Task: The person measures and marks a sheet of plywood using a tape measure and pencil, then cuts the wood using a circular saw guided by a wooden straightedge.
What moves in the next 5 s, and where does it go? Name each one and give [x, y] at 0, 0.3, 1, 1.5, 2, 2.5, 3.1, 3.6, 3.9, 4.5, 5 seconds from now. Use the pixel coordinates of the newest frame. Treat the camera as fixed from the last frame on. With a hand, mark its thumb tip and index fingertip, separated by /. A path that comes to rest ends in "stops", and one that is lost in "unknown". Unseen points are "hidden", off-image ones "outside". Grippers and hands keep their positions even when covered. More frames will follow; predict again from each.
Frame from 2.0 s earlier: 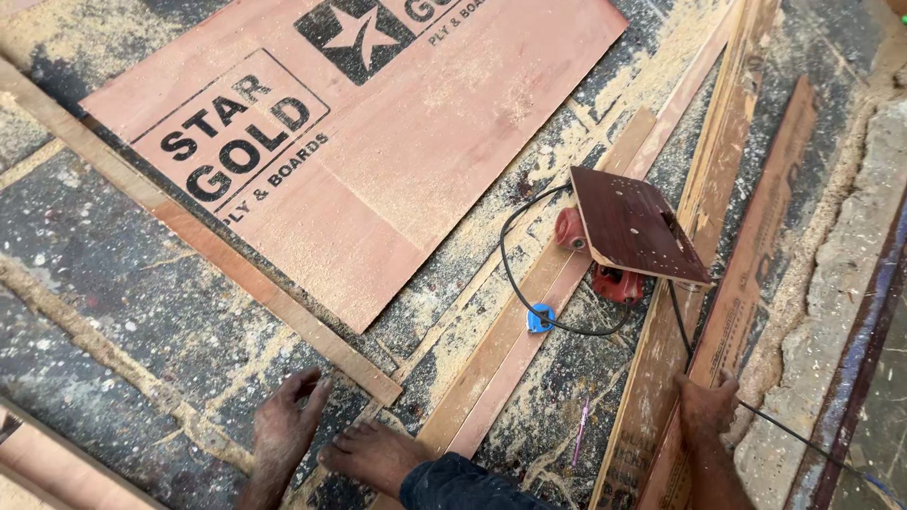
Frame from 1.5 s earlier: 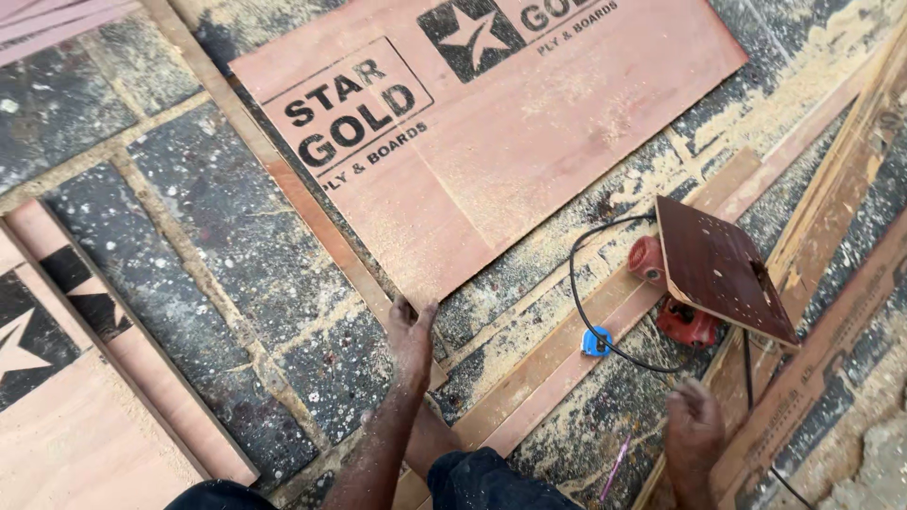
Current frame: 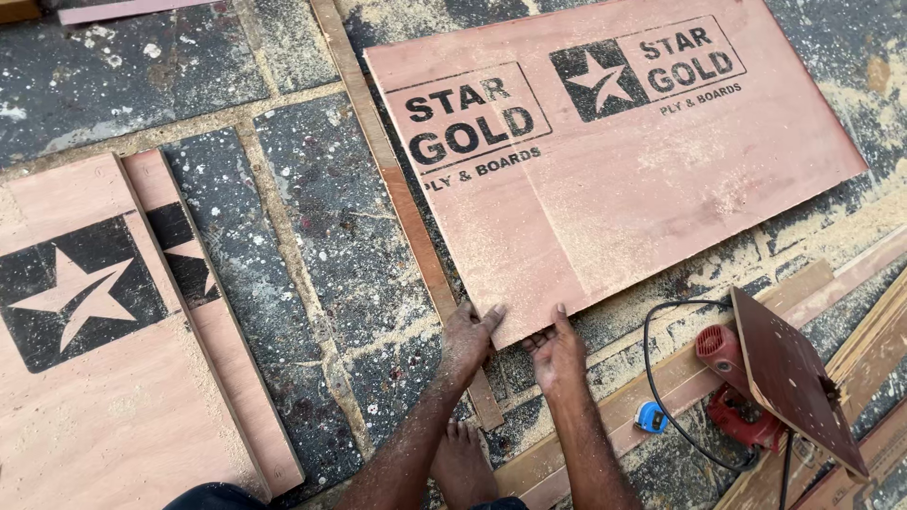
long sawdust-covered plywood sheet: [612, 153] [543, 160] [492, 196] [492, 196] [512, 190] [512, 180] [529, 184] [507, 139] stops
left hand: [502, 309]/[486, 325] [428, 322]/[411, 347] [310, 389]/[320, 405] [312, 389]/[324, 410] [326, 374]/[324, 390] [348, 385]/[331, 404] [345, 378]/[338, 395] [230, 428]/[195, 440] outside [295, 499]/[296, 500] outside
right hand: [560, 308]/[550, 314] [579, 327]/[575, 323] [479, 375]/[504, 354] [487, 416]/[494, 390] [535, 378]/[546, 361] [541, 369]/[545, 355] [562, 353]/[567, 339] [570, 346]/[573, 333] [551, 328]/[546, 315] [465, 363]/[454, 351] [379, 370]/[368, 348]

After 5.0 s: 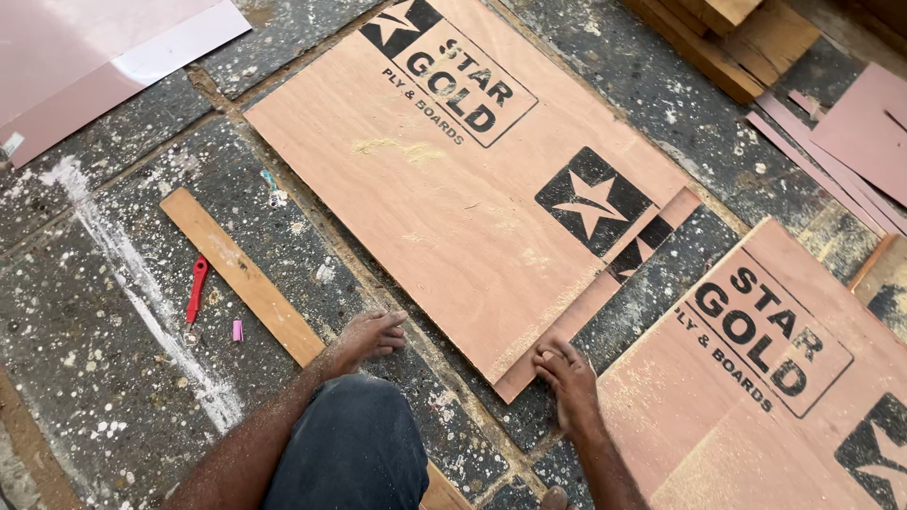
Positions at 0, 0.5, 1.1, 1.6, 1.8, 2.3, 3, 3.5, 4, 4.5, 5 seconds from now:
long sawdust-covered plywood sheet: [779, 411] [779, 411] [779, 411] [779, 411] [779, 411] [779, 411] [779, 411] [779, 411] [779, 411] [780, 473] [760, 471]
shorter plywood sheet with yellow smear: [446, 177] [431, 165] [423, 135] outside outside outside outside [810, 6] stops
left hand: [397, 315]/[398, 327] [408, 296]/[401, 309] [422, 272]/[402, 284] outside outside [551, 132]/[528, 110] [543, 174]/[523, 150] [552, 149]/[528, 125] [566, 136]/[543, 102] [586, 310]/[546, 275] [616, 283]/[561, 270]
right hand: [545, 355]/[553, 341] [502, 346]/[513, 334] [497, 333]/[501, 290] [700, 91]/[718, 90] outside outside outside [840, 234]/[843, 234] outside outside outside

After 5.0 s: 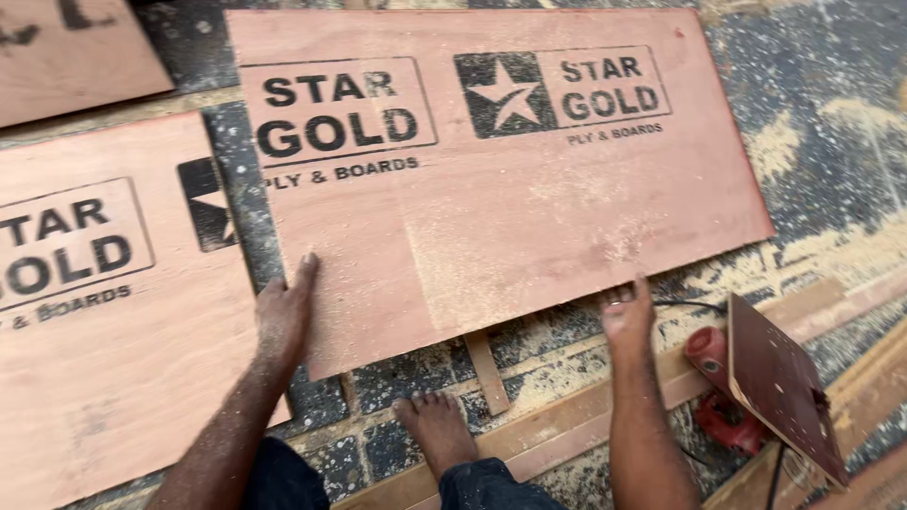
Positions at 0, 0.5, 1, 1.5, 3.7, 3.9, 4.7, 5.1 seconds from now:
long sawdust-covered plywood sheet: [510, 177] [514, 174] [463, 188] [416, 221] [252, 217] stops
blue and white tape measure: [627, 369] [627, 369] [627, 369] [627, 369] [627, 369] [627, 369] [514, 326] [455, 284]
pink pencil: hidden hidden hidden hidden [639, 380] [636, 363] [513, 302] [411, 259]
left hand: [310, 263]/[286, 288] [253, 325]/[247, 370] [175, 334]/[179, 381] [122, 386]/[118, 420] unknown
right hand: [637, 276]/[630, 277] [674, 255]/[655, 230] [653, 255]/[655, 247] [600, 266]/[607, 249] [636, 377]/[637, 378] [623, 359]/[635, 348] [493, 341]/[501, 314] [414, 305]/[399, 279]

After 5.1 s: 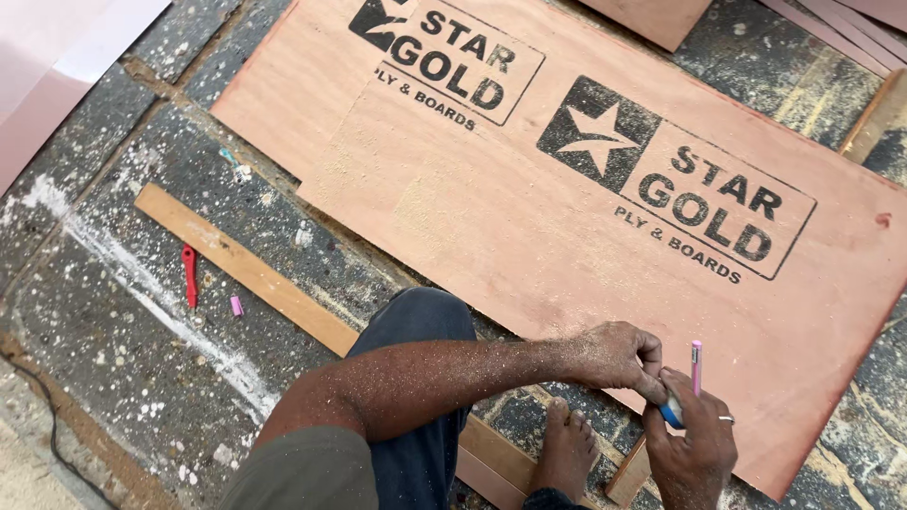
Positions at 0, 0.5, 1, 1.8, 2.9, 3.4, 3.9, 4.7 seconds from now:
blue and white tape measure: [670, 411] [702, 433] [632, 375] [701, 400] outside [814, 489] [811, 500] [816, 500]
pink pencil: [696, 371] [726, 410] [646, 348] [718, 382] outside outside [768, 446] [708, 429]
left hand: [659, 402]/[640, 380] [351, 200]/[348, 202] [362, 210]/[364, 214] [396, 161]/[387, 165] [744, 479]/[781, 457] [748, 489]/[790, 465] [702, 454]/[727, 423] outside/[787, 469]
right hand: [652, 396]/[670, 371] [696, 434]/[692, 409] [629, 378]/[627, 360] [697, 412]/[697, 386] outside/[862, 503] [836, 486]/[861, 458] [743, 430]/[727, 432] [685, 413]/[689, 394]

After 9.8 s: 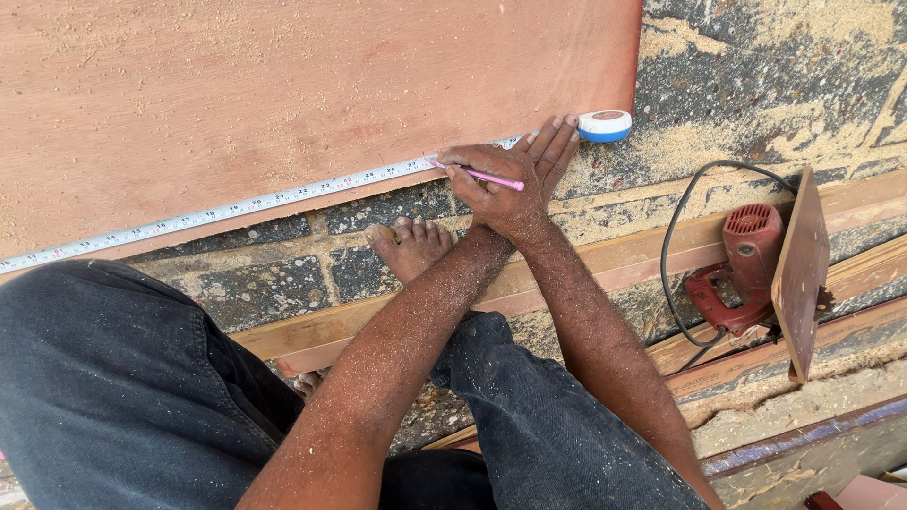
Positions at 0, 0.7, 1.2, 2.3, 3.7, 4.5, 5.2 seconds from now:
blue and white tape measure: [604, 126] [605, 128] [605, 127] [603, 131] [601, 125] [576, 129] [643, 112]
pink pencil: [479, 174] [476, 173] [478, 175] [477, 174] [570, 160] [583, 135] [657, 118]
left hand: [575, 181]/[577, 128] [567, 180]/[575, 130] [569, 191]/[573, 132] [564, 184]/[572, 135] [542, 203]/[553, 154] [538, 186]/[567, 136] [556, 220]/[580, 172]
right hand: [451, 170]/[446, 153] [450, 170]/[446, 152] [449, 169]/[446, 153] [452, 173]/[451, 152] [545, 142]/[539, 125] [578, 137]/[575, 109] [651, 118]/[638, 107]

